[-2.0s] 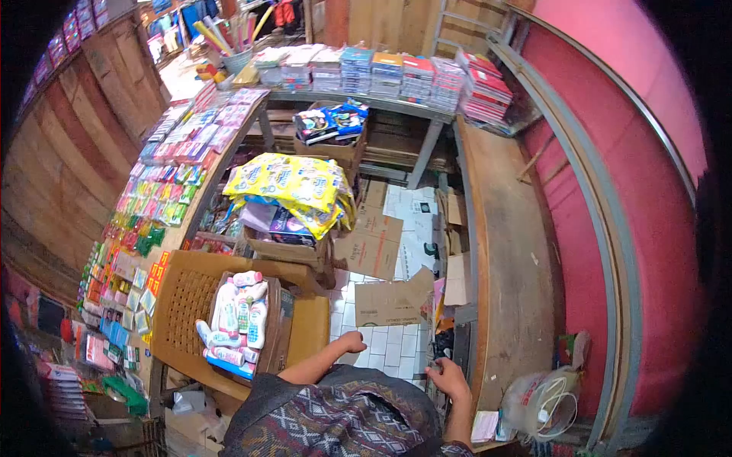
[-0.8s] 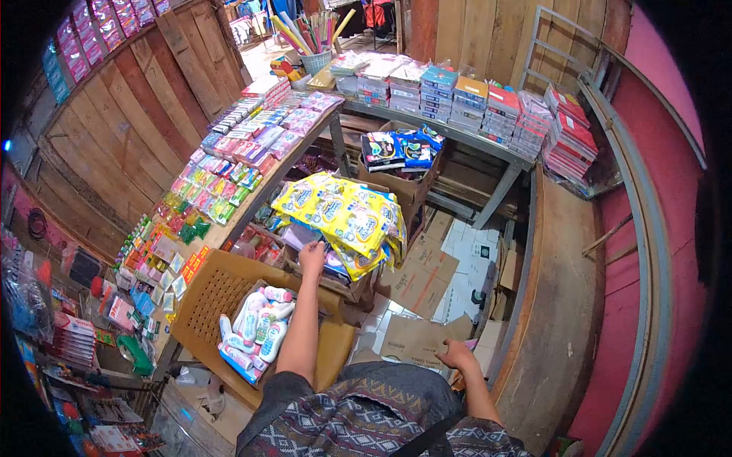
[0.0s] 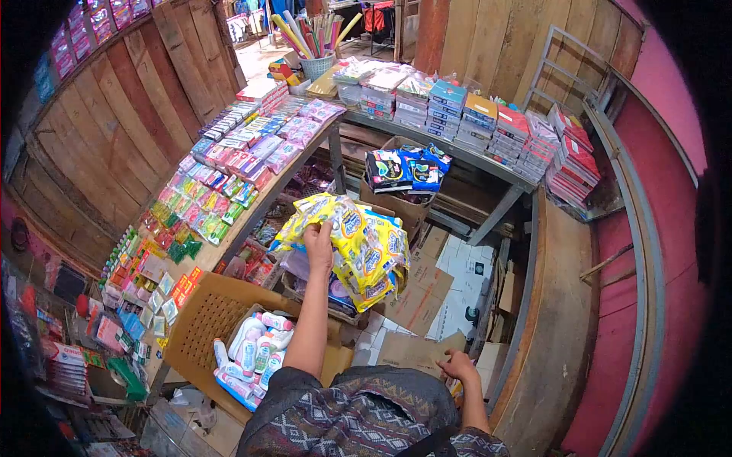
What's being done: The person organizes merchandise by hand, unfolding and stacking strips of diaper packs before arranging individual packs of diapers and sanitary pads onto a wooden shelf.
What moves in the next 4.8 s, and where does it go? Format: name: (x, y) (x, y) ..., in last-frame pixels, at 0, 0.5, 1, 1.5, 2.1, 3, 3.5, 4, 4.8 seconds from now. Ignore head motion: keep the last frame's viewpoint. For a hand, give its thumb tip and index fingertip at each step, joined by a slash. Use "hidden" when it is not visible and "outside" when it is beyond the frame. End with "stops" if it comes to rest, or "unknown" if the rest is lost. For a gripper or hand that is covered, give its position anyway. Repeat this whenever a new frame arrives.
yellow Sweety diaper pack strip: (352, 238) (392, 214) (408, 180) (393, 147) (501, 168) (564, 264) (593, 285) (641, 306) (623, 313)
left hand: (328, 222)/(329, 217) (398, 192)/(393, 183) (429, 109)/(417, 97) outside outside (489, 251)/(491, 256) (552, 317)/(565, 275) (607, 333)/(618, 316) (637, 262)/(641, 268)
right hand: (437, 362)/(448, 353) (447, 334)/(455, 322) (419, 278)/(427, 262) (387, 218)/(424, 169) (505, 282)/(498, 269) (649, 237)/(651, 222) (667, 253)/(670, 238) unknown

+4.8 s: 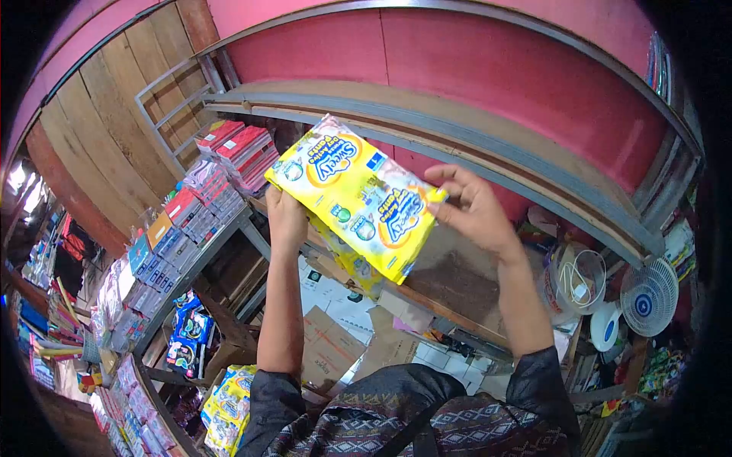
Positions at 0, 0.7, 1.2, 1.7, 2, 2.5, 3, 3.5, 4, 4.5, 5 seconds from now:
yellow Sweety diaper pack strip: (355, 200) (327, 232) (366, 206) (362, 262) (382, 286) (465, 296) (530, 263) (535, 261) (535, 261) (516, 280) (516, 280)
yellow Sweety diaper pack strip: (229, 406) (229, 406) (229, 406) (229, 406) (229, 406) (229, 406) (229, 406) (229, 406) (229, 406) (229, 406) (221, 422)
left hand: (297, 175)/(309, 166) (293, 161)/(331, 157) (367, 298)/(369, 272) (361, 285)/(343, 262) (367, 305)/(350, 281) (454, 296)/(453, 287) (520, 262)/(516, 259) (523, 248)/(512, 258) (515, 247)/(508, 256) (412, 324)/(410, 328) (253, 413)/(236, 413)
right hand: (430, 210)/(427, 179) (366, 243)/(364, 201) (382, 198)/(383, 178) (382, 248)/(376, 249) (398, 284)/(390, 283) (469, 299)/(486, 293) (513, 311)/(515, 314) (513, 298)/(519, 296) (513, 310)/(524, 302) (430, 330)/(429, 316) (316, 394)/(310, 387)

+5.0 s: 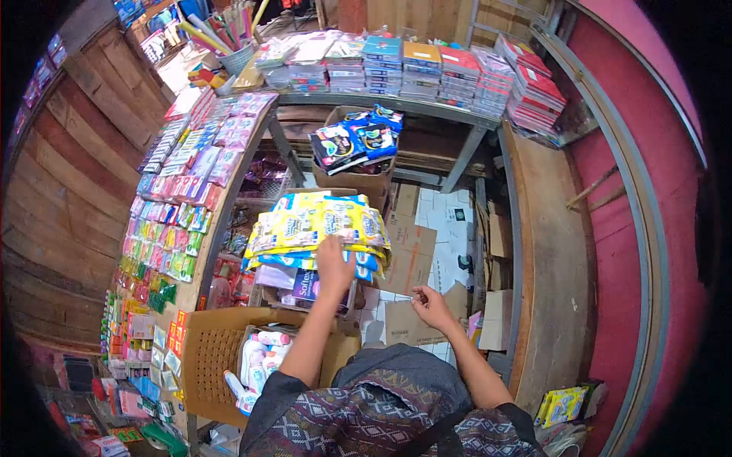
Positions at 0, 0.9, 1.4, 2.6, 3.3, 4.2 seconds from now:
yellow Sweety diaper pack strip: (318, 228) (352, 216) (394, 183) (543, 293) (594, 199) (600, 234)
left hand: (351, 254)/(338, 237) (334, 198)/(339, 183) (424, 125)/(440, 108) (504, 253)/(498, 263) (625, 232)/(621, 231) (625, 266)/(624, 262)
right hand: (414, 302)/(415, 292) (405, 281)/(411, 267) (405, 281)/(436, 248) (634, 295)/(625, 274) unknown

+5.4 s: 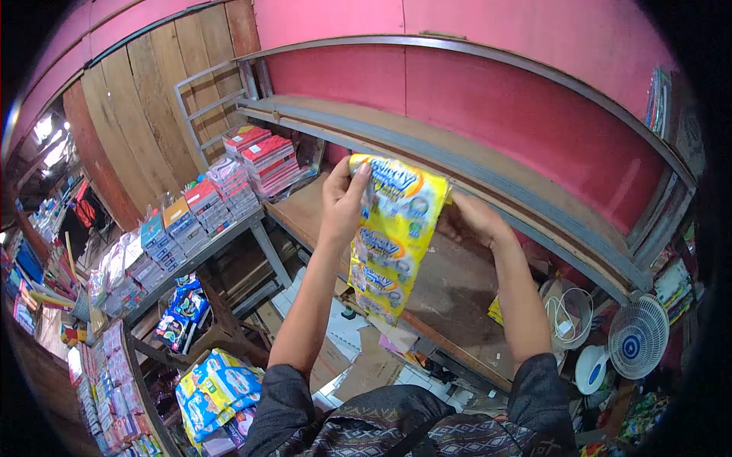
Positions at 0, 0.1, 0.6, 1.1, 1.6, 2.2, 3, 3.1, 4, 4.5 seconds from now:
yellow Sweety diaper pack strip: (391, 234) (395, 232) (413, 229) (434, 227) (430, 236) (392, 283) (445, 256) (441, 259) (419, 292) (445, 305)
left hand: (366, 166)/(374, 166) (374, 157)/(382, 156) (390, 179)/(378, 162) (400, 299)/(400, 285) (390, 300)/(393, 288) (351, 257)/(386, 270) (387, 328)/(395, 316) (391, 322)/(397, 303) (411, 303)/(409, 291) (433, 316)/(439, 313)
right hand: (445, 185)/(442, 221) (449, 188)/(447, 207) (421, 221)/(427, 204) (450, 193)/(457, 185) (452, 195)/(452, 191) (415, 290)/(407, 279) (475, 235)/(474, 227) (474, 231)/(466, 228) (455, 298)/(436, 296) (456, 321)/(470, 321)

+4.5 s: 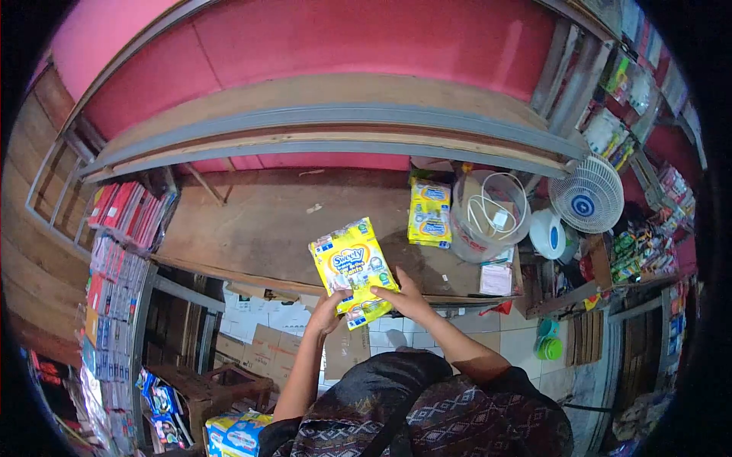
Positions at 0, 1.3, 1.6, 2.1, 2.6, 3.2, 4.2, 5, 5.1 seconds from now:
yellow Sweety diaper pack strip: (355, 271) (426, 207) (432, 208) (430, 208) stops
blue and yellow Moko Moko diaper pack strip: (237, 435) (237, 435) (237, 435) (237, 435) (237, 435) (237, 435) outside (190, 418) (188, 399)
left hand: (348, 293)/(353, 282) (407, 179)/(420, 187) (426, 191)/(414, 185) (409, 182)/(419, 190) (393, 199)/(390, 203) (312, 356)/(307, 353) outside outside/(167, 445) (162, 443)/(157, 426)
right hand: (374, 288)/(392, 273) (421, 249)/(421, 249) (419, 229)/(414, 227) (425, 251)/(433, 245) (413, 260)/(426, 253) (338, 341)/(332, 333) (294, 401)/(286, 391) (261, 407)/(248, 389) (244, 403)/(227, 374)

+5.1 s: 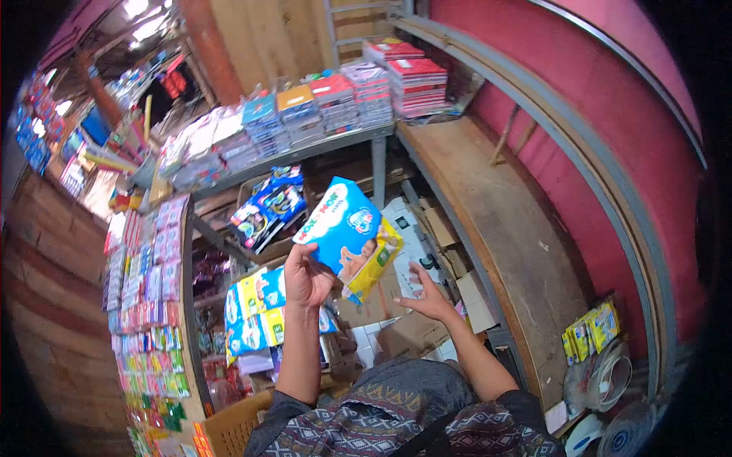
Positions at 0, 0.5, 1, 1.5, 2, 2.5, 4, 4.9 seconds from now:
blue and yellow Moko Moko diaper pack strip: (347, 238) (478, 243) (547, 269) (549, 306) (537, 311) (525, 310) (529, 334) (540, 374)
left hand: (311, 242)/(326, 225) (486, 206)/(495, 208) (576, 255)/(578, 246) (564, 311)/(572, 291) (531, 278)/(540, 249) (534, 270)/(537, 277) (535, 329)/(536, 323) (545, 365)/(545, 353)
right hand: (398, 299)/(411, 266) (492, 292)/(492, 286) (551, 317)/(551, 321) (587, 340)/(576, 316) (565, 335)/(564, 317) (560, 336)/(561, 316) (527, 358)/(533, 355) (550, 397)/(557, 399)

